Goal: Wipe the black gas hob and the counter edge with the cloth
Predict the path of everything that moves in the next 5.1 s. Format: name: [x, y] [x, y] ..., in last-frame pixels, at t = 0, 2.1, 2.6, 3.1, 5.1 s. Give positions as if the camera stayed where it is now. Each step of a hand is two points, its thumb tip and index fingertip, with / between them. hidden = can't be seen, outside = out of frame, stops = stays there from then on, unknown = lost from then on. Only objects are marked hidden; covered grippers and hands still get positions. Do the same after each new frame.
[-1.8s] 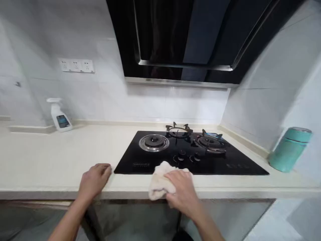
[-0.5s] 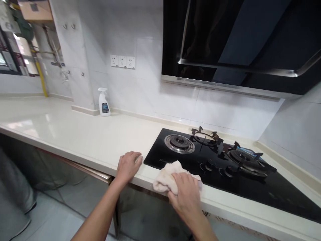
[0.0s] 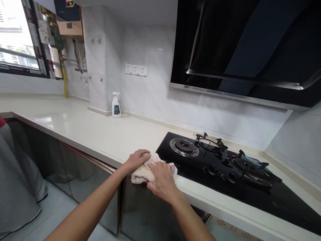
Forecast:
pale pink cleaning cloth: [148, 171] [129, 165] [170, 183] [170, 183] [188, 192]
left hand: [150, 155]/[151, 154] [128, 156]/[125, 154] [174, 185]/[167, 178] [173, 188]/[166, 178] [197, 204]/[187, 189]

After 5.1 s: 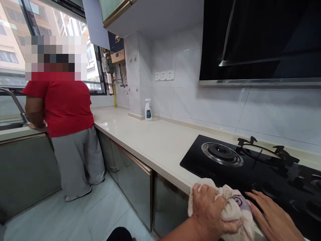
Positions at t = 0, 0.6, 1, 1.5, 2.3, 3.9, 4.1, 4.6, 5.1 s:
pale pink cleaning cloth: [228, 208] [168, 171] [171, 170] [221, 199] [197, 194] [264, 234] [202, 192] [216, 201] outside
left hand: [243, 227]/[227, 203] [168, 161]/[166, 158] [172, 159]/[170, 157] [227, 202]/[214, 190] [183, 162]/[187, 159] [191, 165]/[189, 161] [189, 163]/[188, 160] stops
right hand: [252, 208]/[245, 198] [245, 205]/[242, 194] [244, 204]/[242, 194] unknown

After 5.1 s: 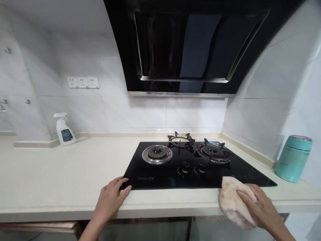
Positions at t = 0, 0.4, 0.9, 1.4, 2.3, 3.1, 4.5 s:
pale pink cleaning cloth: [236, 202] [219, 181] [174, 193] [165, 168] [131, 184] [200, 196] [205, 199]
left hand: [128, 186]/[128, 180] [127, 186]/[128, 180] [127, 186]/[128, 180] [128, 188]/[128, 181] [123, 180]/[119, 173] [126, 185]/[126, 180] [126, 187]/[126, 181]
right hand: [240, 191]/[240, 189] [216, 175]/[218, 173] [173, 190]/[175, 185] [164, 158]/[166, 156] [116, 185]/[116, 174] [196, 185]/[195, 179] [188, 182]/[189, 175]

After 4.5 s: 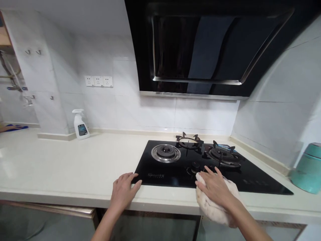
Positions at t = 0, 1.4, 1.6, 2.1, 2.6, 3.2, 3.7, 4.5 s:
pale pink cleaning cloth: [215, 199] [234, 180] [237, 176] [216, 168] [223, 166] [189, 159] [176, 173] [241, 189]
right hand: [197, 181]/[197, 175] [221, 172]/[222, 171] [218, 164]/[217, 165] [203, 161]/[206, 160] [200, 158]/[203, 156] [177, 162]/[179, 159] [161, 179]/[163, 174] [233, 181]/[233, 180]

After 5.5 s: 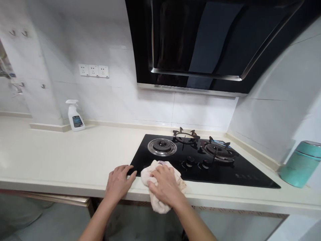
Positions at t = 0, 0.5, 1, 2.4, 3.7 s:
pale pink cleaning cloth: [160, 185] [153, 180] [149, 173] [137, 162] [130, 181]
left hand: [134, 171]/[134, 167] [132, 170]/[134, 168] [133, 171]/[131, 164] [138, 159]/[132, 154] [128, 183]/[124, 172]
right hand: [150, 183]/[151, 178] [142, 173]/[143, 171] [138, 166]/[139, 166] [170, 182]/[170, 175] [166, 186]/[167, 176]

